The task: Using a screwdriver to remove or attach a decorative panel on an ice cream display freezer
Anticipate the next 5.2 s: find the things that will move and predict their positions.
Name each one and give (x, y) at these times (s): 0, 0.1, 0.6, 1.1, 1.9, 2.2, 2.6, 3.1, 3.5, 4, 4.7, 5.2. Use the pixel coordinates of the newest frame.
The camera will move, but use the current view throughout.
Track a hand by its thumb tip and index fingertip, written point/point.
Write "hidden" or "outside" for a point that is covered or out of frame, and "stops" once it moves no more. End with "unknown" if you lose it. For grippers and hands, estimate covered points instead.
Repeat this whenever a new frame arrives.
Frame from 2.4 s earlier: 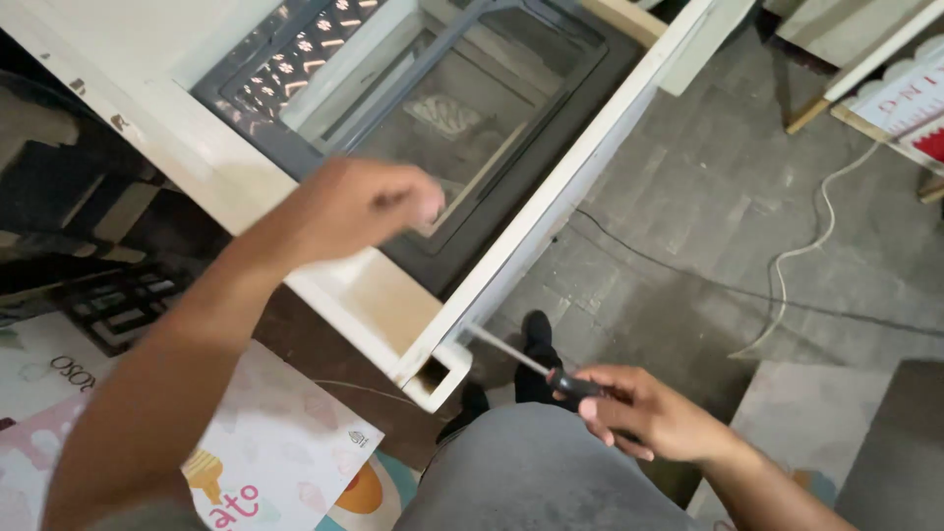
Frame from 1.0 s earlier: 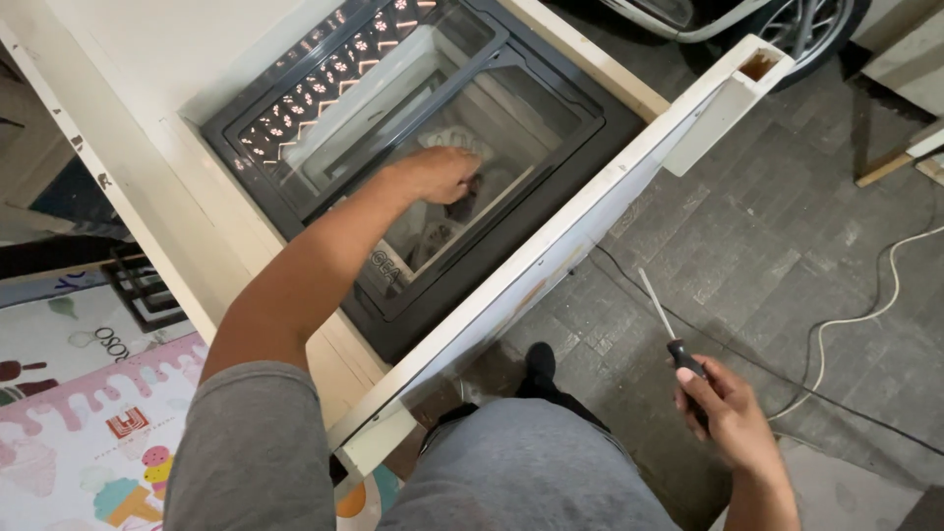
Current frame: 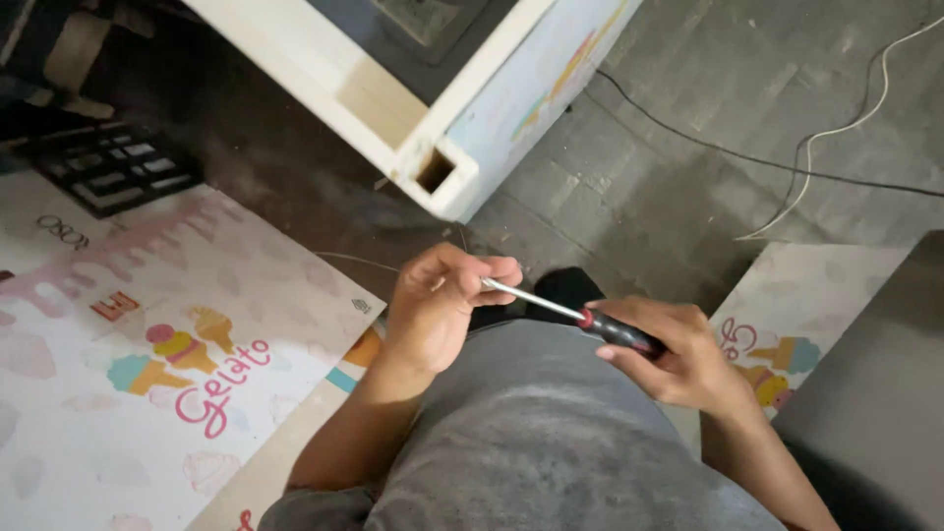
screwdriver with black and red handle: (584, 317) (575, 328) (665, 342) (598, 336) (526, 203) (526, 202) (517, 200) (511, 204) stops
left hand: (471, 273)/(481, 267) (464, 277)/(479, 276) (545, 299)/(552, 292) (530, 299)/(530, 290) (495, 169)/(495, 167) (489, 167)/(490, 165) (482, 172)/(482, 168) (482, 178)/(483, 173) (485, 181)/(487, 178) (493, 183)/(495, 187) (488, 178)/(490, 182) (485, 182)/(488, 183)
right hand: (604, 352)/(600, 319) (600, 364)/(595, 335) (686, 378)/(679, 346) (613, 348)/(606, 346) (535, 214)/(531, 206) (528, 216)/(527, 205) (523, 212)/(521, 203) (513, 214)/(519, 205) (517, 201)/(516, 205) (516, 198)/(518, 206) stops

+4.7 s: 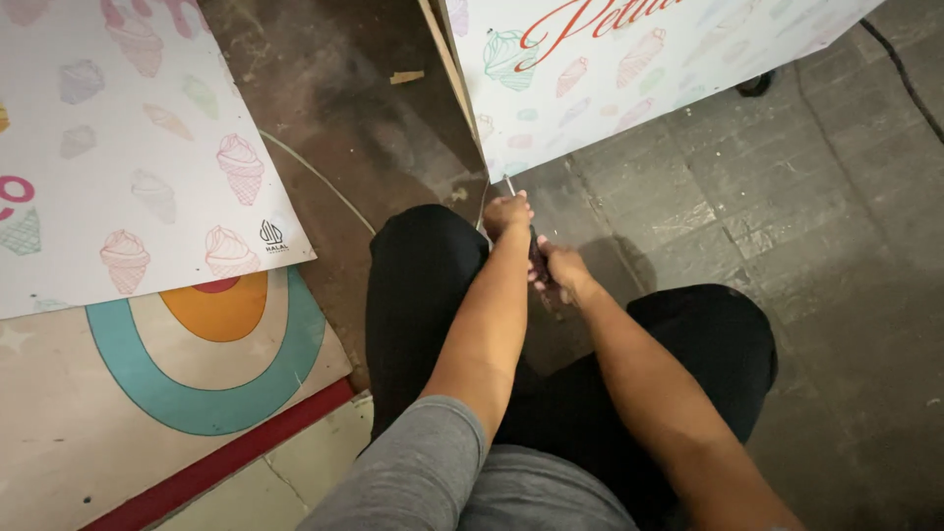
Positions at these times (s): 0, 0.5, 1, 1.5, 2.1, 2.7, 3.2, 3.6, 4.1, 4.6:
screwdriver with black and red handle: (531, 236) (526, 239) (524, 241) (519, 240) (519, 244) (517, 250) (518, 258) (521, 260) (518, 256) (522, 251)
left hand: (518, 196)/(518, 204) (511, 199)/(514, 205) (508, 198)/(511, 203) (496, 195)/(506, 200) (494, 193)/(498, 193) stops
right hand: (540, 240)/(532, 256) (549, 240)/(535, 255) (539, 244)/(533, 259) (525, 246)/(525, 256) (518, 249)/(521, 252) (517, 256)/(510, 263) (524, 251)/(521, 261) (520, 262)/(517, 256) (517, 263)/(512, 267) (523, 261)/(518, 269)

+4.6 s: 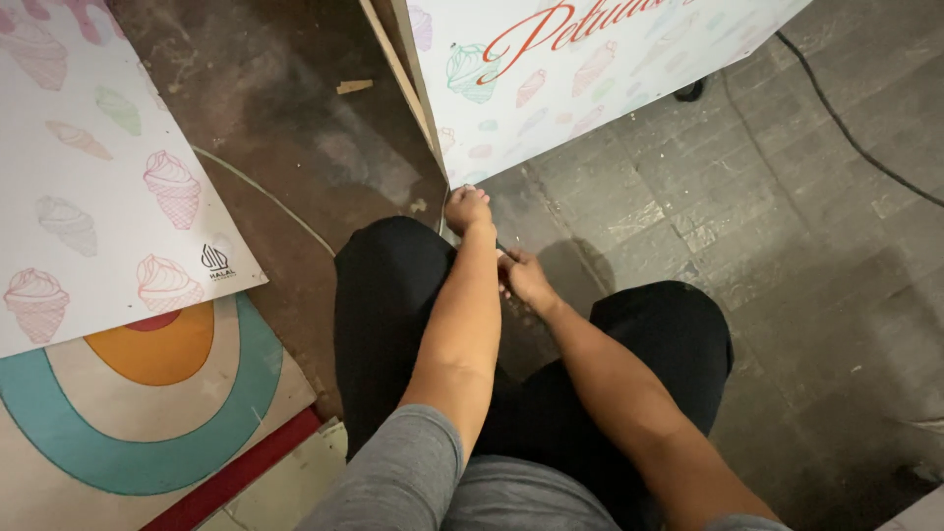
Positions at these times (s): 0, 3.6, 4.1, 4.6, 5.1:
screwdriver with black and red handle: (499, 245) outside hidden hidden hidden
right hand: (501, 255)/(496, 264) (877, 527)/(821, 530) unknown

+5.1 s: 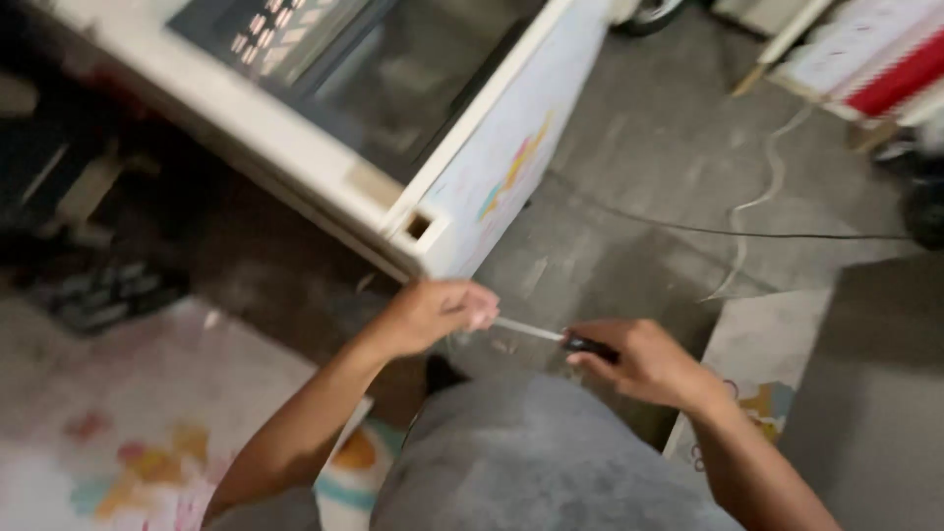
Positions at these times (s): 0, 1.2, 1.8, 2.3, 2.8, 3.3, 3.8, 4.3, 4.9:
screwdriver with black and red handle: (566, 341) (451, 276) (453, 279) (450, 281) (452, 289) (447, 301) stops
left hand: (480, 317)/(492, 307) (376, 248)/(379, 244) (383, 252)/(387, 247) (404, 253)/(406, 250) (413, 255)/(418, 246) (397, 273)/(403, 267) (396, 271)/(402, 265) (405, 270)/(400, 265) (406, 266)/(397, 262)
right hand: (576, 365)/(570, 337) (463, 293)/(457, 270) (464, 300)/(459, 275) (461, 306)/(459, 282) (463, 314)/(455, 286) (466, 322)/(461, 312) (459, 318)/(454, 305) stops

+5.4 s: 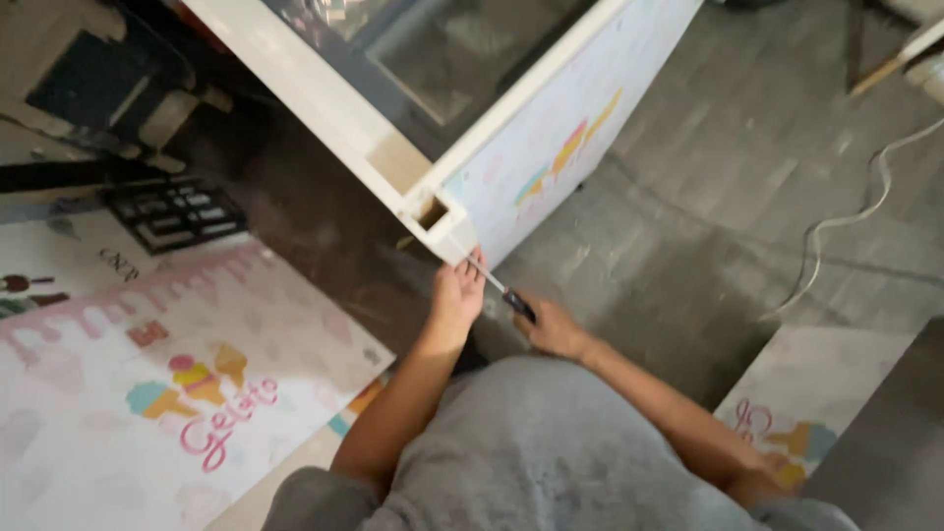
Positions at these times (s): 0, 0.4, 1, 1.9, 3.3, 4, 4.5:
left hand: (452, 248)/(459, 242) (454, 261)/(457, 250) (457, 267)/(462, 255) (444, 250)/(443, 241) (467, 255)/(468, 261) (460, 264)/(469, 256) (456, 265)/(470, 254)
right hand: (517, 321)/(514, 300) (511, 326)/(508, 311) (522, 327)/(520, 303) (526, 313)/(517, 293) (534, 310)/(523, 320) (539, 303)/(519, 329) (531, 295)/(528, 335)

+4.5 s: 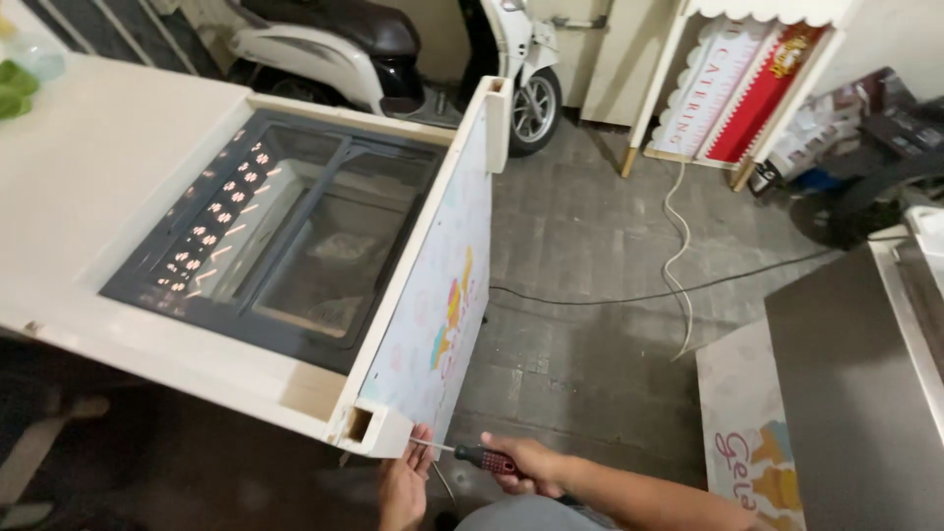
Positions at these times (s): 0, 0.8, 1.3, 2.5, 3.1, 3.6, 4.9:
screwdriver with black and red handle: (460, 451) (453, 454) (452, 456) (455, 456) (446, 459) (446, 460) (457, 479)
left hand: (407, 443)/(416, 427) (395, 443)/(403, 432) (395, 446)/(397, 435) (395, 438)/(400, 432) (399, 438)/(403, 432) (397, 439)/(396, 436) (396, 458)/(401, 454)
right hand: (490, 433)/(506, 473) (476, 469)/(477, 471) (472, 469)/(468, 460) (481, 447)/(474, 479) (461, 458)/(464, 472) (463, 493)/(465, 460) (484, 470)/(483, 501)

